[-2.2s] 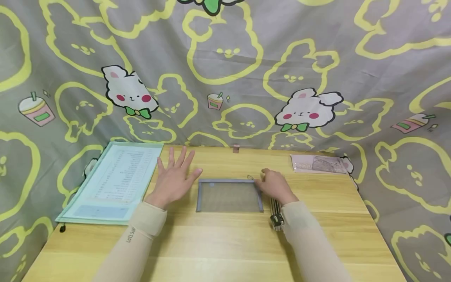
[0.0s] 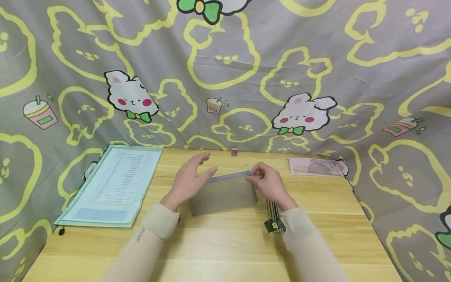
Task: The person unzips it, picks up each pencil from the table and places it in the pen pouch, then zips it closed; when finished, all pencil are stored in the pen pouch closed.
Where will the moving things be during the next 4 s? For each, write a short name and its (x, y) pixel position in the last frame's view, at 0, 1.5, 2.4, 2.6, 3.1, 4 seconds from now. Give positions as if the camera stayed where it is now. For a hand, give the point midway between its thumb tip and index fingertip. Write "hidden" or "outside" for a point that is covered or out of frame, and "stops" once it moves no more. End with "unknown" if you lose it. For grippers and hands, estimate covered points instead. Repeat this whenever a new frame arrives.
gray mesh zipper pen pouch: (223, 193) (223, 188) (224, 189) (226, 189) (227, 186) (231, 186)
left hand: (214, 161) (240, 170) (236, 174) (232, 173) (223, 173) (199, 174)
right hand: (250, 178) (249, 179) (250, 181) (253, 181) (258, 180) (263, 178)

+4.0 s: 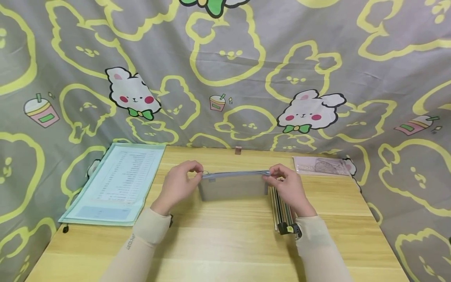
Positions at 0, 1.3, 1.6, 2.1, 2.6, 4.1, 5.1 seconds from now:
gray mesh zipper pen pouch: (235, 186) (233, 190) (234, 191) (237, 192) (235, 189) (233, 185) (238, 205)
left hand: (201, 174) (191, 176) (190, 177) (188, 175) (188, 175) (230, 177) (229, 195)
right hand: (267, 178) (268, 178) (269, 177) (271, 177) (268, 181) (262, 194) (244, 187)

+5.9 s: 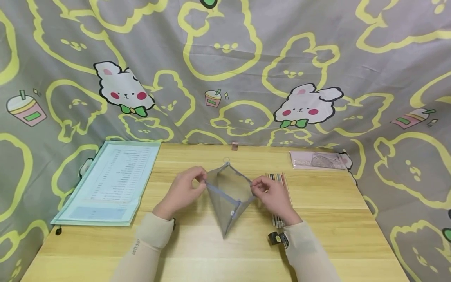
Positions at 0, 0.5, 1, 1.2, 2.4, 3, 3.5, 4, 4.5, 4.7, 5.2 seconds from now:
gray mesh zipper pen pouch: (228, 199) (232, 200) (228, 202) (229, 203) (230, 205) (230, 206) (231, 206) (231, 206) (230, 207) (227, 208) (226, 211)
yellow pencil: (288, 195) (288, 195) (288, 195) (288, 195) (290, 200) (292, 200) (269, 188) (249, 191) (243, 195) (240, 197) (234, 205)
left hand: (205, 183) (218, 185) (219, 187) (220, 188) (222, 190) (223, 190) (224, 190) (224, 191) stops
right hand: (253, 189) (252, 194) (279, 187) (291, 188) (291, 191) (291, 196) (271, 183) (250, 184) (242, 191) (239, 194) (232, 199)

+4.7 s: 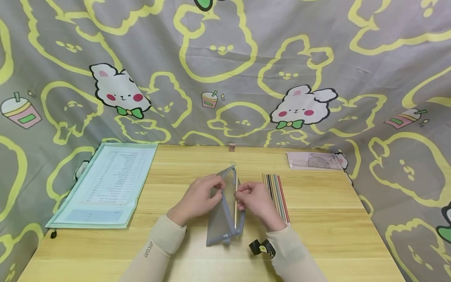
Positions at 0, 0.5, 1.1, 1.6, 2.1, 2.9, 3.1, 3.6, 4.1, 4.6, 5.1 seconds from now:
yellow pencil: (236, 197) (230, 205) hidden hidden hidden hidden hidden hidden hidden hidden hidden
red pencil: (283, 200) (283, 200) (283, 200) (283, 200) (283, 200) (283, 200) (283, 200) (285, 202) (289, 206) (288, 202) (278, 186)
right hand: (236, 195) (229, 199) (229, 197) (255, 192) (276, 189) (287, 189) (287, 189) (287, 193) (287, 202) (286, 199) (279, 178)

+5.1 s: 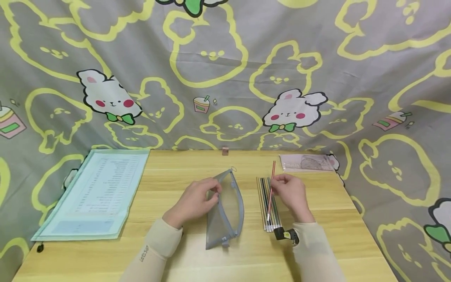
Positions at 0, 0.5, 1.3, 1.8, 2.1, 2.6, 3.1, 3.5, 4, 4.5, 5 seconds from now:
red pencil: (271, 190) (240, 196) (223, 207) (222, 211) (221, 206) (225, 213) (222, 215) hidden hidden hidden hidden
right hand: (272, 182) (250, 181) (235, 191) (231, 196) (235, 188) (233, 196) (226, 198) (223, 200) (252, 195) (276, 191) (278, 192)

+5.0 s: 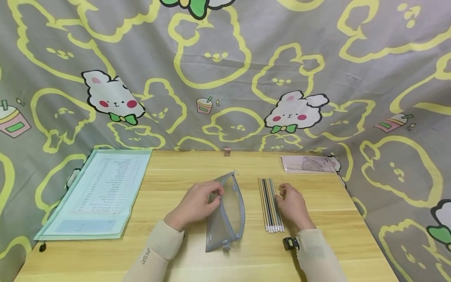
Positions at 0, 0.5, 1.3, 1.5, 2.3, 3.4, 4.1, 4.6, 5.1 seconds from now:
yellow pencil: (278, 204) (278, 205) (278, 209) (275, 210) (244, 212) (230, 210) hidden hidden hidden
right hand: (279, 193) (279, 198) (277, 201) (274, 198) (243, 202) (229, 199) (228, 202) (258, 202) (273, 191)

